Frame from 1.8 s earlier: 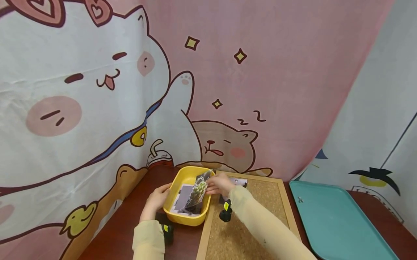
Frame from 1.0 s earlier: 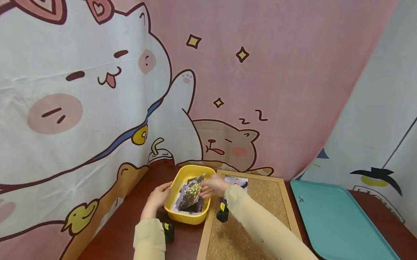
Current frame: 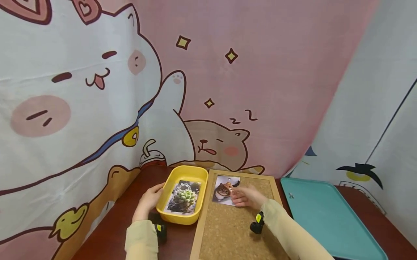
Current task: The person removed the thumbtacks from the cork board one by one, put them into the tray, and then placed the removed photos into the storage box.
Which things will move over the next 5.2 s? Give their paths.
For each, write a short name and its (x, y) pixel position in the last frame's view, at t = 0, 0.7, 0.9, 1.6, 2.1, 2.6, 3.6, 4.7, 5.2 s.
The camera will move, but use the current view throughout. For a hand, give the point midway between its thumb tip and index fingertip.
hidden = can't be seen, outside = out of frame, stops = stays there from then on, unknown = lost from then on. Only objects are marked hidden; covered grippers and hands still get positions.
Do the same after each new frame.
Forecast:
left hand: (168, 187) (167, 187) (168, 185) (195, 176) (230, 191) (237, 204) (235, 213) stops
right hand: (239, 191) (240, 194) (240, 194) (240, 194) (240, 193) (241, 193) (237, 180) (234, 181) (233, 180)

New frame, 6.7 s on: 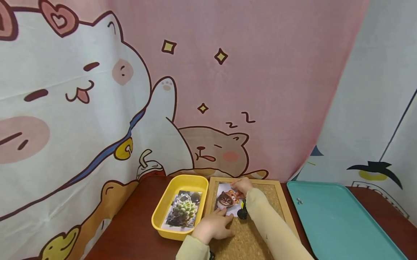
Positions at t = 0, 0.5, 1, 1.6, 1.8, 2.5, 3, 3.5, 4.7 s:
small metal thumbtack: (231, 185) (232, 185) (231, 185) (232, 185) (232, 185) (231, 184) (238, 181) (254, 177) (301, 196)
right hand: (236, 187) (236, 187) (236, 187) (236, 187) (236, 188) (235, 185) (243, 182) (259, 179) (307, 196)

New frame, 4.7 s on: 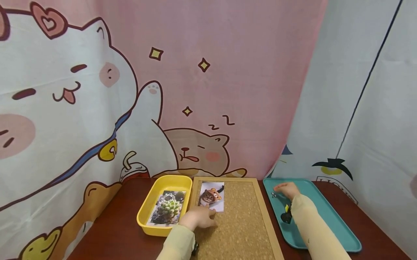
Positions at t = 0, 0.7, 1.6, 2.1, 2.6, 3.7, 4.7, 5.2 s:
right hand: (280, 190) (280, 192) (254, 178) (237, 186) (231, 186) (229, 187) (224, 197) (225, 197)

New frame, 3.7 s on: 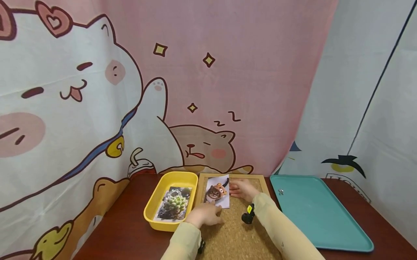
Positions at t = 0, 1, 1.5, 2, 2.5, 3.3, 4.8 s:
left hand: (228, 215) (228, 216) (227, 219) (227, 225) (179, 192) (156, 191) (157, 195)
right hand: (235, 184) (230, 194) stops

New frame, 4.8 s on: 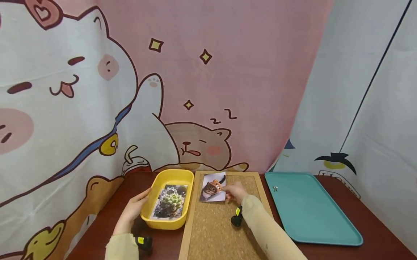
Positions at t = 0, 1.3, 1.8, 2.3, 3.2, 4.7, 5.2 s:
cat photo: (213, 187) (214, 186) (214, 185) (215, 184) (217, 181) (217, 178) (214, 178)
right hand: (226, 190) (228, 188) (228, 188) (230, 186) (231, 184) (231, 181) (228, 181)

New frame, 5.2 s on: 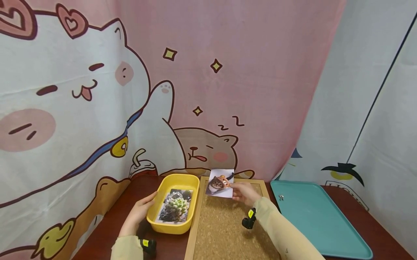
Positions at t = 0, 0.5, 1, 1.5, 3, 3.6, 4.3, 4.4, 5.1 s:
cat photo: (220, 183) (219, 183) (217, 182) (214, 180) (208, 180) (202, 182) (193, 185) (192, 186) (185, 194)
right hand: (233, 187) (232, 186) (231, 186) (228, 183) (221, 183) (214, 184) (206, 186) (205, 187) (197, 193)

